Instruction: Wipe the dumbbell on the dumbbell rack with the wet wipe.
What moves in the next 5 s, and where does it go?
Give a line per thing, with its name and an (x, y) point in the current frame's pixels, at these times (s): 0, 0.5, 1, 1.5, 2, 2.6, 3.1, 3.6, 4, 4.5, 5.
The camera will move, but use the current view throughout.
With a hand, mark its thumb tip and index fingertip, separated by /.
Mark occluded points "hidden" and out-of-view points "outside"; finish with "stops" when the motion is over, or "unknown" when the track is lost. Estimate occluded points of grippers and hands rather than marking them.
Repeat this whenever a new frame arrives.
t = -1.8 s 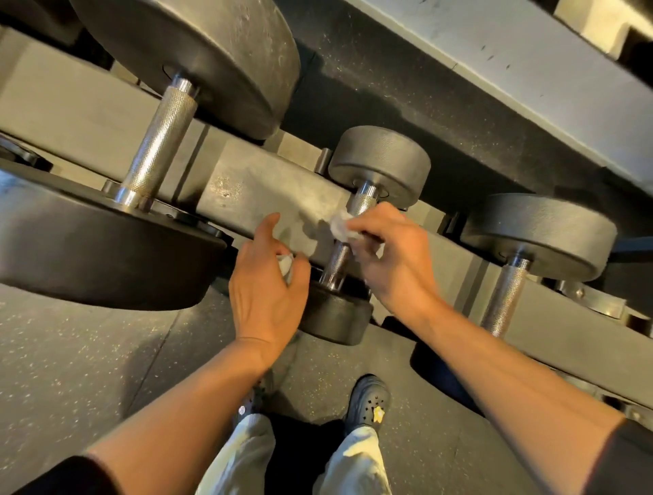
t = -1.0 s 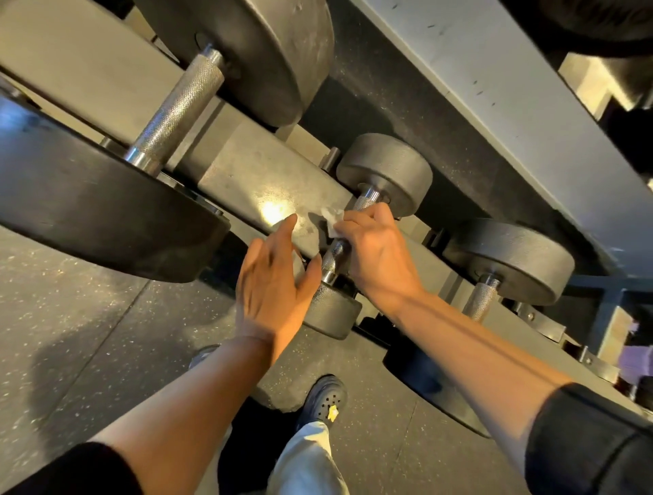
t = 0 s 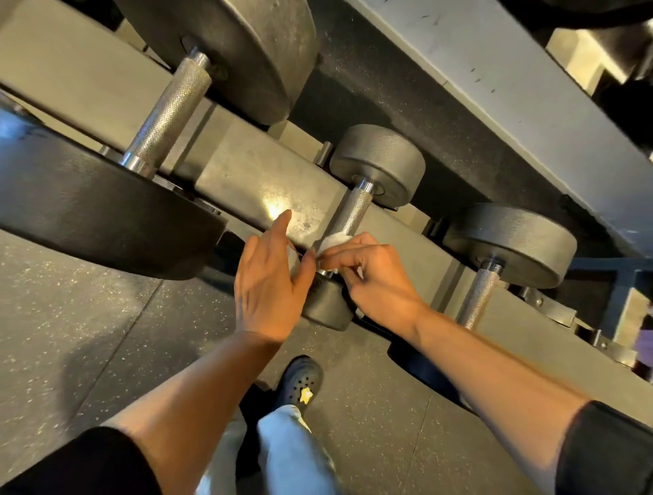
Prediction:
white wet wipe: (333, 245) (340, 217) (369, 212) (351, 253) (348, 257) (246, 151) (219, 86) (178, 144) (204, 70) (162, 140) (193, 55)
small translucent spray bottle: (293, 260) (319, 241) (329, 244) (334, 246) (330, 249) (151, 133) (95, 103) (96, 105) (93, 109) (98, 114) (93, 112)
left hand: (312, 251)/(287, 207) (336, 232)/(314, 182) (347, 237)/(330, 191) (356, 242)/(333, 202) (350, 239)/(330, 198) (189, 121)/(153, 27) (141, 93)/(114, 19) (142, 98)/(119, 25) (135, 105)/(113, 31) (140, 106)/(109, 22) (131, 101)/(100, 26)
right hand: (344, 270)/(319, 264) (353, 236)/(345, 221) (373, 211)/(376, 195) (352, 248)/(351, 235) (353, 250)/(354, 237) (264, 135)/(266, 112) (224, 86)/(211, 75) (170, 139)/(169, 137) (214, 78)/(208, 55) (154, 142)/(143, 125) (180, 97)/(168, 65)

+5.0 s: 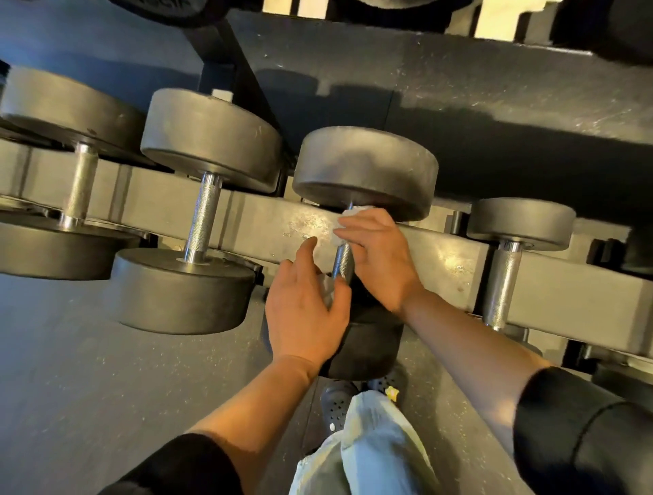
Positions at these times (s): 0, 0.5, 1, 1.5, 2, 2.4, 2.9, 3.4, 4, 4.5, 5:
white wet wipe: (354, 213) (351, 262) (335, 221) (347, 226) (331, 270) (338, 287) (230, 226) (230, 205) (209, 228) (214, 190) (204, 237)
small translucent spray bottle: (325, 289) (321, 287) (286, 279) (283, 283) (283, 282) (279, 283) (182, 248) (161, 252) (159, 255) stops
left hand: (342, 274)/(314, 235) (341, 273)/(311, 230) (302, 268)/(283, 230) (288, 272)/(287, 235) (287, 273)/(287, 235) (284, 276)/(281, 231) (198, 238)/(176, 188) (181, 244)/(153, 198) (174, 244)/(157, 207) stops
right hand: (354, 244)/(340, 226) (356, 285)/(340, 286) (345, 258)/(332, 245) (353, 265)/(336, 250) (347, 273)/(328, 264) (341, 290)/(331, 282) (250, 224)/(236, 214) (236, 206)/(230, 197) (211, 227)/(210, 218) (219, 193)/(214, 184) (194, 237)/(194, 230)

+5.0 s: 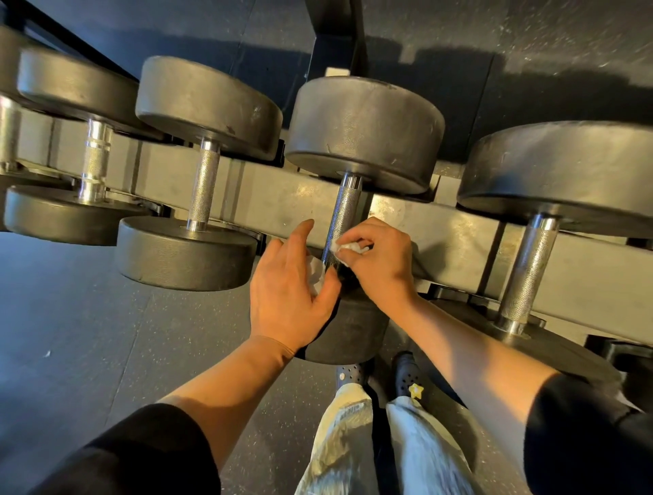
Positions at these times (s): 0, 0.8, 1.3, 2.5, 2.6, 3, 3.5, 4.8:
white wet wipe: (347, 248) (333, 227) (329, 202) (323, 253) (317, 252) (233, 210) (208, 168) (204, 174)
small translucent spray bottle: (314, 275) (315, 274) (269, 249) (241, 234) (229, 230) (154, 213) (162, 216) (161, 218)
left hand: (334, 263)/(308, 221) (332, 262)/(309, 219) (289, 238)/(263, 189) (245, 237)/(240, 183) (237, 233)/(231, 178) (172, 207)/(152, 161) (178, 207)/(160, 167) (173, 209)/(159, 168)
right hand: (335, 248)/(336, 240) (347, 245)/(333, 235) (331, 223)/(324, 210) (337, 267)/(321, 255) (335, 261)/(319, 251) (242, 203)/(231, 194) (204, 166)/(195, 160) (200, 174)/(195, 168)

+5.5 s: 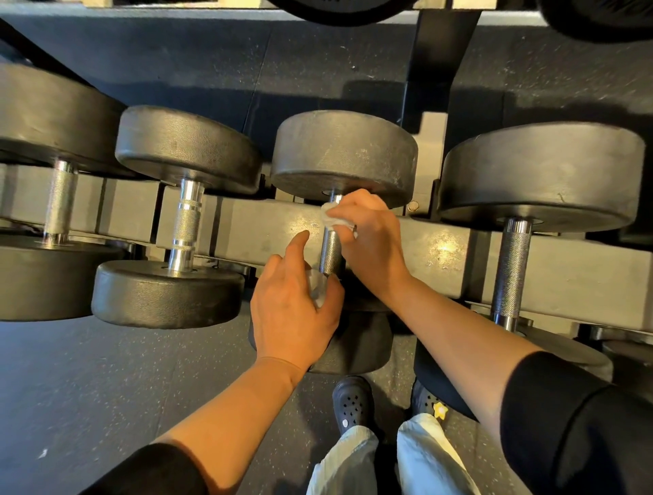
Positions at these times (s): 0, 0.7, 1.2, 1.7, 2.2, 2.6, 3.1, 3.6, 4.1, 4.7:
white wet wipe: (336, 217) (325, 219) (321, 260) (314, 228) (315, 274) (314, 215) (312, 266) (330, 253) (281, 244) (212, 211)
small translucent spray bottle: (316, 287) (313, 286) (313, 283) (279, 279) (236, 258) (249, 274) (250, 276) (260, 269) (190, 272) (149, 259)
left hand: (334, 274)/(306, 230) (330, 273)/(302, 231) (333, 270)/(301, 228) (302, 267)/(272, 220) (255, 257)/(227, 193) (277, 292)/(262, 214) (274, 292)/(258, 218) (286, 294)/(272, 220) (218, 280)/(205, 216) (177, 253)/(147, 209)
right hand: (342, 216)/(329, 212) (340, 236)/(326, 223) (344, 274)/(325, 268) (330, 238)/(316, 233) (334, 276)/(316, 266) (320, 231)/(313, 227) (327, 270)/(312, 263) (344, 267)/(329, 253) (287, 253)/(287, 241) (218, 213)/(210, 204)

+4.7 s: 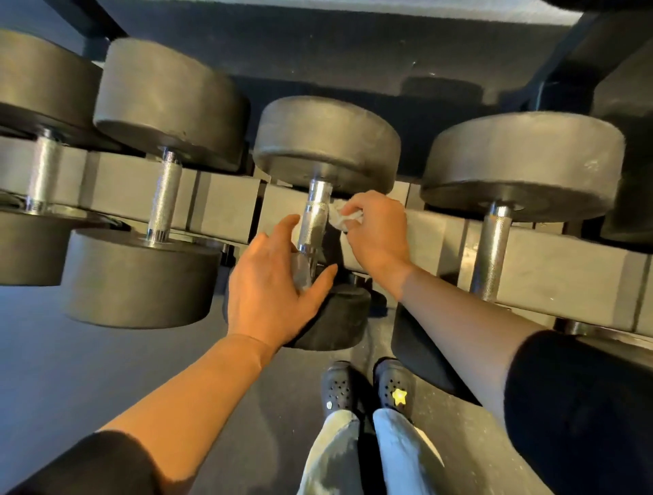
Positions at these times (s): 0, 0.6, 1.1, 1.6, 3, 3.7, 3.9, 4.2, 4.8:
white wet wipe: (342, 215) (331, 246) (329, 200) (321, 217) (286, 229) (190, 191) (175, 180) (179, 175) (163, 217)
small translucent spray bottle: (301, 269) (299, 272) (297, 270) (293, 270) (182, 227) (122, 213) (114, 216) (115, 218) (109, 217)
left hand: (335, 264)/(297, 213) (329, 261)/(294, 215) (326, 261)/(291, 217) (322, 256)/(283, 216) (191, 235)/(178, 181) (134, 206)/(120, 157) (133, 209)/(108, 162) (133, 209)/(113, 166) (120, 204)/(118, 173)
right hand: (349, 218)/(340, 208) (329, 248)/(320, 245) (328, 209)/(324, 189) (320, 225)/(314, 212) (305, 240)/(292, 232) (208, 196)/(191, 190) (190, 183)/(180, 178) (183, 176)/(176, 177) (174, 224)/(158, 217)

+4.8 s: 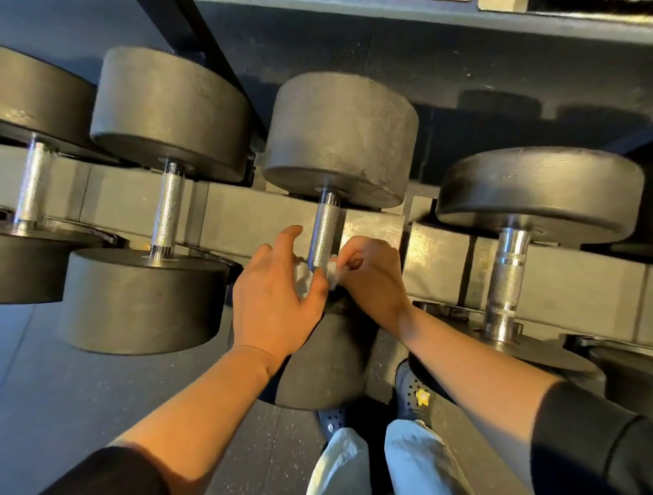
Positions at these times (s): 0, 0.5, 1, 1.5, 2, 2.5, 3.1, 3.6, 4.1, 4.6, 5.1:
white wet wipe: (334, 269) (341, 228) (346, 216) (327, 277) (315, 214) (308, 277) (310, 216) (302, 251) (248, 225) (185, 183) (174, 226)
small translucent spray bottle: (302, 279) (301, 278) (299, 277) (299, 278) (300, 277) (243, 268) (231, 246) (197, 245) (162, 244) (127, 244) (121, 242)
left hand: (324, 266)/(300, 225) (320, 267)/(299, 225) (317, 265)/(297, 225) (318, 264)/(296, 227) (320, 266)/(295, 223) (263, 258)/(249, 220) (236, 245)/(233, 196) (235, 247)/(234, 199) (177, 248)/(170, 202) (140, 236)/(128, 202) (138, 231)/(128, 200)
right hand: (341, 275)/(334, 271) (344, 230)/(333, 222) (349, 226)/(340, 217) (322, 288)/(313, 282) (324, 236)/(314, 240) (323, 286)/(304, 283) (320, 254)/(304, 232) (311, 272)/(298, 256) (255, 231)/(243, 220) (189, 189)/(183, 175) (184, 233)/(161, 226)

